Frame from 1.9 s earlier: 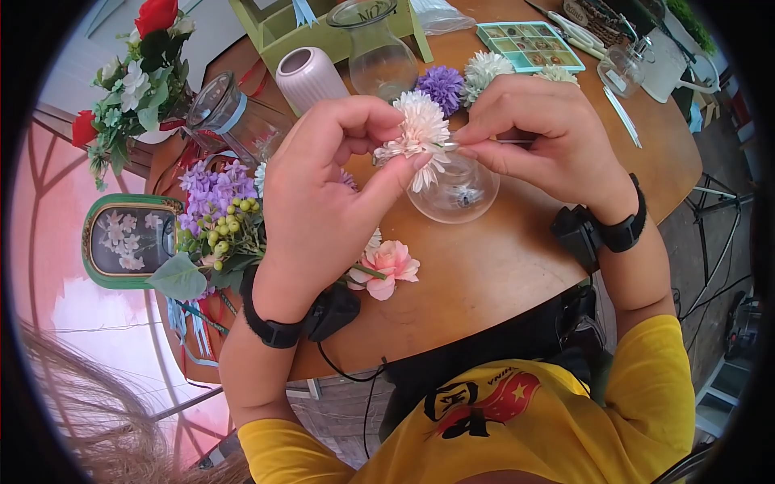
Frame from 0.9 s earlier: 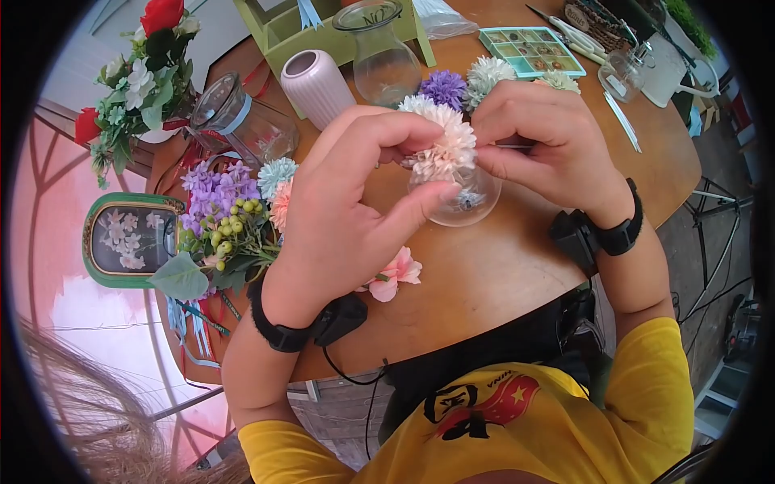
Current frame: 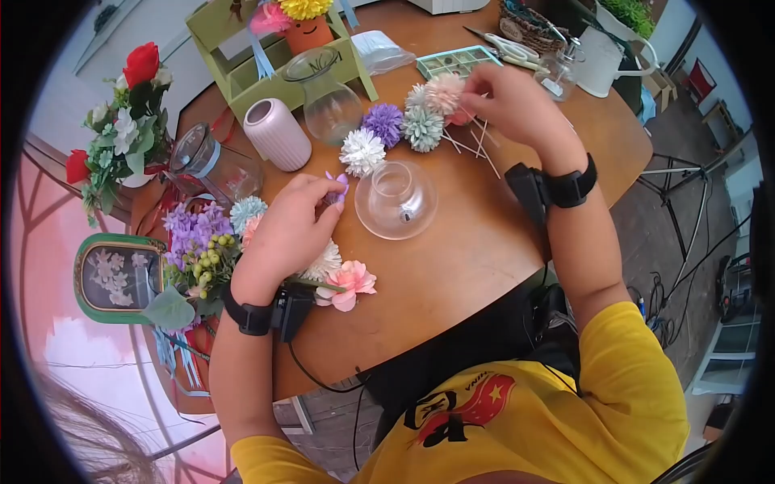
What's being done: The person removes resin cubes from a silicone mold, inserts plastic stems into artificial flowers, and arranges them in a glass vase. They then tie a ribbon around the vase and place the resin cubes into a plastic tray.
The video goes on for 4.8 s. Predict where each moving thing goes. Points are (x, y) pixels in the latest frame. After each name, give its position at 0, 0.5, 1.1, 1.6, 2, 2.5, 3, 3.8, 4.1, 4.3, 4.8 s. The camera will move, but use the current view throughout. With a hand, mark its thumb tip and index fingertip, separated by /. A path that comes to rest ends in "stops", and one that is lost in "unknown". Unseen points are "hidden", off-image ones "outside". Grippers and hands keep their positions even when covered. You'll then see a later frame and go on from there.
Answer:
lilac flower sprig: (338, 188) (342, 206) (338, 170) (338, 187) (308, 198) (311, 199) (317, 204) (320, 204) stops
white plastic stem: (558, 119) (558, 119) (543, 115) (536, 116) (400, 97) (402, 140) (401, 147) (398, 159) (400, 166) (402, 168) (401, 175)
left hand: (338, 207)/(339, 189) (336, 207)/(334, 199) (329, 175)/(321, 162) (343, 205)/(323, 174) (324, 198)/(315, 167) (331, 204)/(324, 185) (334, 199)/(333, 184) (335, 205)/(336, 191) (340, 206)/(338, 195) (344, 209)/(343, 197) (349, 209)/(346, 192)
right hand: (467, 94)/(474, 89) (557, 116)/(561, 114) (550, 119)/(549, 113) (541, 110)/(543, 101) (405, 94)/(399, 90) (418, 140)/(406, 123) unknown

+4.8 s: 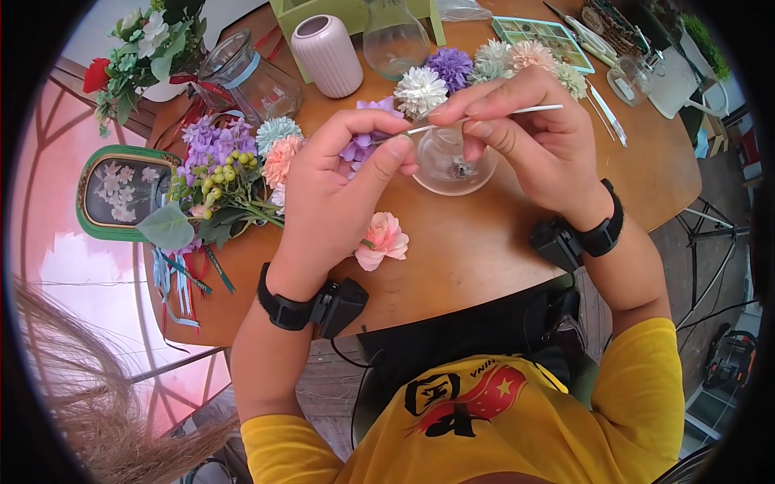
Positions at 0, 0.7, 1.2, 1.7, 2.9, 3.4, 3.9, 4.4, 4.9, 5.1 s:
lilac flower sprig: (369, 137) (364, 145) (364, 148) (351, 148) (363, 134) (366, 134) (354, 125) (354, 150) (356, 177) (355, 178)
white plastic stem: (484, 116) (485, 137) (490, 133) (466, 118) (475, 143) (475, 144) (476, 134) (481, 125) (492, 143) (495, 137)
left hand: (402, 145)/(402, 125) (402, 156)/(405, 145) (406, 159)/(406, 147) (393, 144)/(389, 128) (399, 162)/(395, 150) (399, 163)/(396, 157) (394, 152)/(391, 135) (401, 157)/(398, 142) (404, 164)/(394, 146) (406, 166)/(395, 148)
right hand: (483, 122)/(477, 118) (479, 133)/(479, 140) (478, 133)/(484, 143) (471, 132)/(444, 110) (465, 153)/(458, 144) (464, 155)/(459, 148) (468, 142)/(463, 125) (481, 142)/(462, 124) (480, 154)/(461, 144) (487, 149)/(468, 137)

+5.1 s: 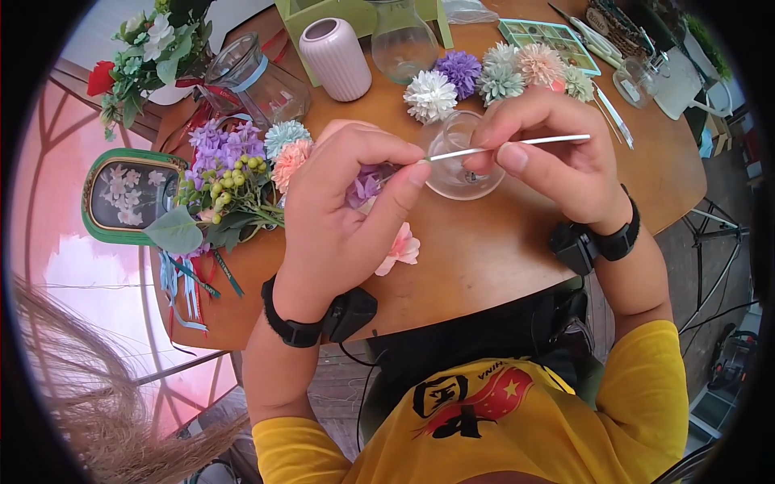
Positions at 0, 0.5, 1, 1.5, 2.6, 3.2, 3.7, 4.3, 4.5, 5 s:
lilac flower sprig: (369, 184) (365, 189) (363, 188) (361, 188) (361, 190) (436, 16) (480, 9) (545, 16) (564, 45) (583, 84)
cream pompom flower: (383, 210) (383, 210) (383, 210) (383, 210) (383, 210) (383, 210) (363, 199) (382, 123) (365, 107) (340, 107)
white plastic stem: (509, 144) (493, 142) (493, 154) (493, 153) (490, 162) (550, 55) (545, 60) (567, 86) (571, 99) (582, 153)
left hand: (419, 172)/(409, 154) (417, 168)/(406, 154) (417, 180)/(412, 166) (419, 181)/(413, 171) (419, 181)/(413, 173) (367, 154)/(345, 108) (365, 216)/(368, 174) (347, 112)/(367, 88) (345, 118)/(357, 86) (300, 107)/(334, 85)
right hand: (501, 155)/(483, 143) (479, 153)/(471, 144) (479, 165)/(471, 157) (475, 166)/(466, 155) (473, 171)/(462, 159) (532, 54)/(523, 46) (536, 60)/(525, 45) (577, 87)/(567, 73) (589, 113)/(584, 100) (620, 120)/(619, 117)

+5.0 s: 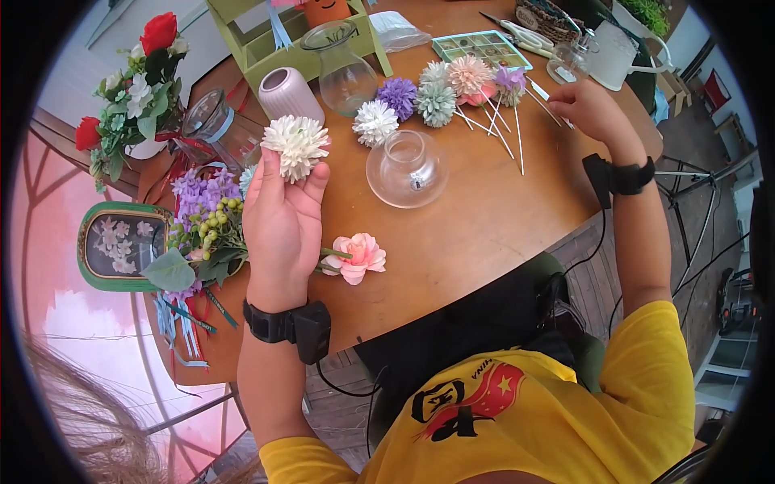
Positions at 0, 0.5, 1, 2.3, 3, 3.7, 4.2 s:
cream pompom flower: (295, 145) (301, 150) (313, 144) (340, 155) (343, 149) (347, 153) (348, 155)
white plastic stem: (547, 104) (536, 96) (433, 48) (412, 122) (412, 119) (413, 136) (418, 144)
left hand: (265, 150)/(290, 128) (279, 150)/(288, 141) (308, 155)/(303, 133) (338, 170)/(332, 137) (339, 167)/(327, 138) (346, 174)/(332, 142) (348, 178)/(333, 146)
right hand: (554, 105)/(554, 102) (549, 115)/(551, 110) (434, 77)/(424, 75) (399, 145)/(385, 128) (397, 140)/(381, 129) (395, 149)/(377, 140) (403, 150)/(381, 146)

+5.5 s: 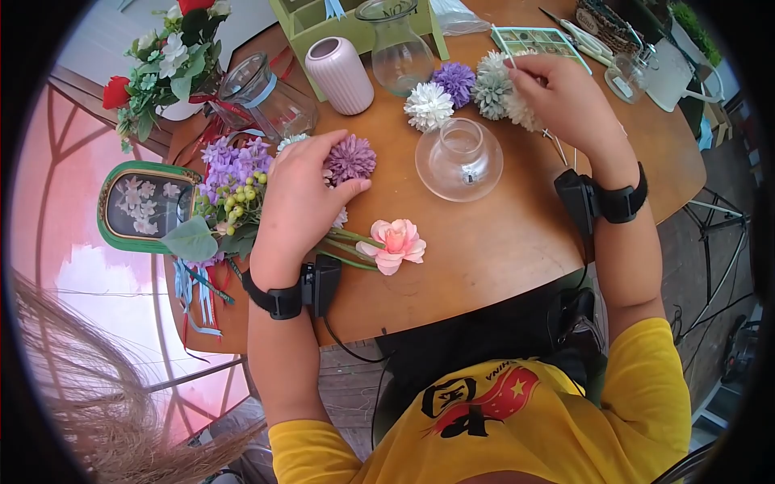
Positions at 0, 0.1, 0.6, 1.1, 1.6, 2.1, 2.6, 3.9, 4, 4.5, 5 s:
cream pompom flower: (524, 109) (521, 119) (519, 131) stops
mauve pompom flower: (350, 160) (354, 164) (358, 135) (401, 150) (417, 152) (404, 142) (395, 128) (389, 140) (392, 141) (396, 141) (410, 141)
white plastic stem: (504, 48) (504, 57) (489, 89) stops
white plastic stem: hidden hidden hidden (607, 113) (599, 115) (599, 130) (596, 55) (470, 137) (469, 139) (469, 140) (486, 141)
left hand: (352, 180)/(341, 134) (353, 184)/(346, 139) (371, 144)/(354, 104) (385, 154)/(394, 120) (386, 152)/(413, 127) (374, 144)/(401, 117) (367, 135)/(378, 96) (364, 143)/(395, 113) (364, 145)/(396, 114) (365, 144)/(393, 116) (378, 143)/(388, 118)
right hand: (514, 78)/(512, 71) (511, 86)/(509, 76) (521, 58)/(520, 54) (604, 97)/(608, 93) (595, 109)/(602, 109) (598, 126)/(604, 123) (593, 47)/(580, 35) (467, 147)/(456, 131) (466, 150)/(455, 134) (466, 151)/(454, 134) (470, 150)/(464, 137)

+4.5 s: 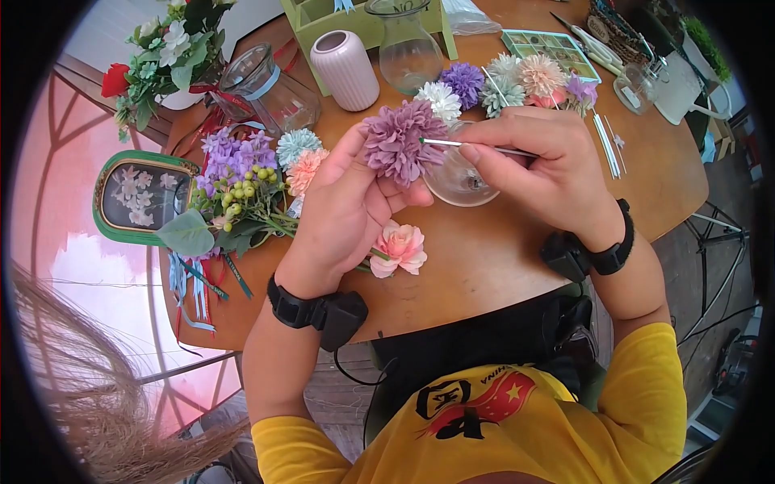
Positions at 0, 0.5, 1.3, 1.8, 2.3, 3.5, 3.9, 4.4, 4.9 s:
mauve pompom flower: (403, 142) (418, 143) (424, 155) (487, 43) (496, 64) stops
pink rose head: (398, 248) (398, 248) (398, 248) (398, 248) (400, 227) (382, 136) (383, 129) (392, 134) (394, 139)
white plastic stem: (482, 146) (499, 149) (504, 157) (547, 78) (537, 79) (548, 83) (548, 83) (548, 83) hidden
white plastic stem: (604, 145) (604, 145) (604, 145) (604, 145) (604, 145) (604, 145) (610, 145) (612, 144) (548, 116)
left hand: (371, 144)/(401, 116) (384, 143)/(396, 117) (394, 161)/(395, 142) (416, 238)/(406, 189) (414, 240)/(413, 213) (389, 151)/(378, 113) (386, 141)/(352, 94) (394, 147)/(359, 104) (393, 148)/(356, 119)
right hand: (476, 157)/(464, 138) (480, 155)/(474, 142) (483, 167)/(472, 153) (532, 72)/(524, 62) (544, 64)/(542, 57) (608, 133)/(614, 132) (610, 132)/(615, 133) (609, 125)/(619, 133) (525, 117)/(518, 98)

